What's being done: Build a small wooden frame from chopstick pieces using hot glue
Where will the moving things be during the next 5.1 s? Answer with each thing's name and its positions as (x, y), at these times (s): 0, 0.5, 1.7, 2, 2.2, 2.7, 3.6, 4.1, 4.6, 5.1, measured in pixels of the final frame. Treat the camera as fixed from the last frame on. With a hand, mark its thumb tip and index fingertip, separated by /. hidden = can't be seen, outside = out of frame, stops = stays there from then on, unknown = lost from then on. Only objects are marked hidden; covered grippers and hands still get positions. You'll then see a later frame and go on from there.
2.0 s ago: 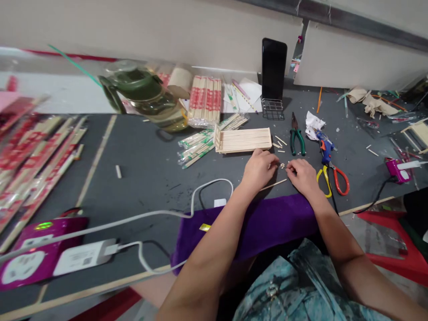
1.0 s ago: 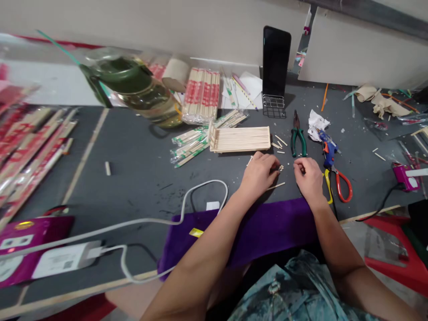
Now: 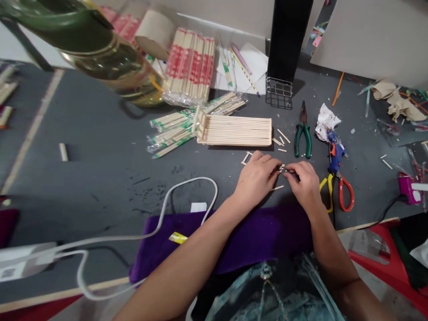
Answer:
left hand: (278, 170)/(282, 168) (281, 168)/(281, 169) (287, 167)/(282, 161) (289, 171)/(284, 163) (291, 171)/(286, 164) (290, 171)/(285, 164) (289, 172)/(285, 166) (289, 172)/(286, 165) (276, 155)/(274, 149) (280, 158)/(278, 153)
right hand: (286, 171)/(284, 170) (287, 167)/(283, 164) (292, 164)/(286, 167) (292, 165)/(287, 168) (292, 166)/(288, 169) (295, 167)/(288, 168) (292, 169)/(286, 170) stops

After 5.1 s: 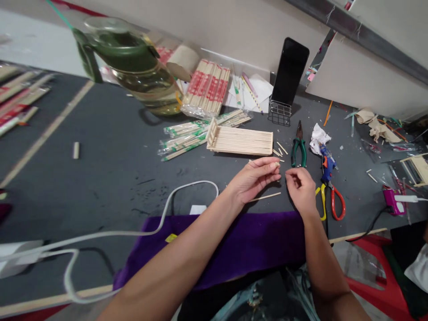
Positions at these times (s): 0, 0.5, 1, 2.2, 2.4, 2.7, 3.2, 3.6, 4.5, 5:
left hand: (279, 166)/(278, 162) (285, 175)/(283, 170) (285, 172)/(280, 170) (284, 172)/(279, 169) (284, 171)/(279, 168) (283, 173)/(280, 169) (284, 173)/(280, 169) (283, 170)/(278, 169) (285, 170)/(280, 171) (285, 174)/(280, 171)
right hand: (288, 176)/(285, 177) (285, 171)/(285, 171) (286, 172)/(285, 171) (288, 173)/(280, 172) (287, 172)/(282, 170) (288, 173)/(284, 173) (288, 174)/(281, 172) (285, 176)/(278, 168) (285, 173)/(284, 175) (284, 173)/(282, 173)

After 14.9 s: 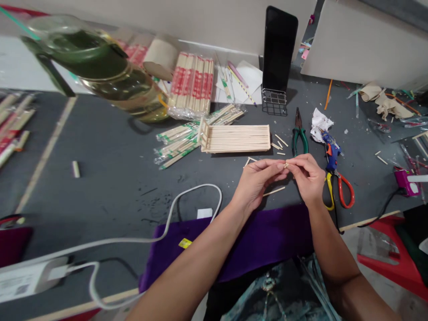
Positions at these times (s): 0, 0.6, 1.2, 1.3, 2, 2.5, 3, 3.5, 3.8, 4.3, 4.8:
cluster of tiny wooden chopstick pieces: (286, 165) (284, 166) (286, 169) (286, 170) (285, 167) (285, 166) (286, 166) (283, 166) (281, 164) (275, 158) (287, 172)
left hand: (288, 167)/(284, 164) (288, 170)/(285, 167) (287, 170)/(285, 170) (286, 168)/(285, 168) (288, 168)/(285, 168) (288, 169)/(285, 169) (287, 168)/(284, 167) (285, 165)/(281, 167) (283, 163)/(279, 165) (281, 160)/(276, 161) (291, 176)/(287, 176)
right hand: (289, 164)/(285, 163) (288, 166)/(281, 166) (287, 167)/(283, 162) (286, 169)/(284, 163) (288, 168)/(284, 167) (287, 167)/(285, 168) (289, 170)/(283, 169) (291, 171)/(284, 167) (306, 166)/(300, 161) (338, 183)/(339, 178) (294, 174)/(285, 169)

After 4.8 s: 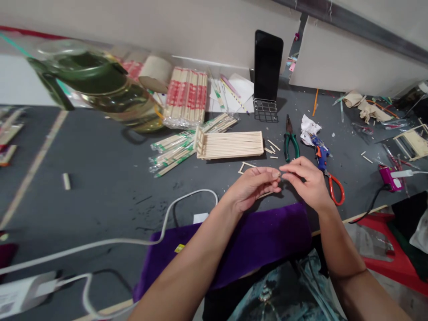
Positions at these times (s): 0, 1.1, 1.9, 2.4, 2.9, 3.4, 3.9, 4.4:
left hand: (283, 176)/(279, 177) (260, 159)/(257, 155) (271, 169)/(270, 171) (275, 171)/(274, 174) stops
right hand: (285, 174)/(277, 170) (297, 167)/(295, 166) (277, 172)/(276, 172) (277, 172)/(275, 170) (278, 173)/(275, 168) stops

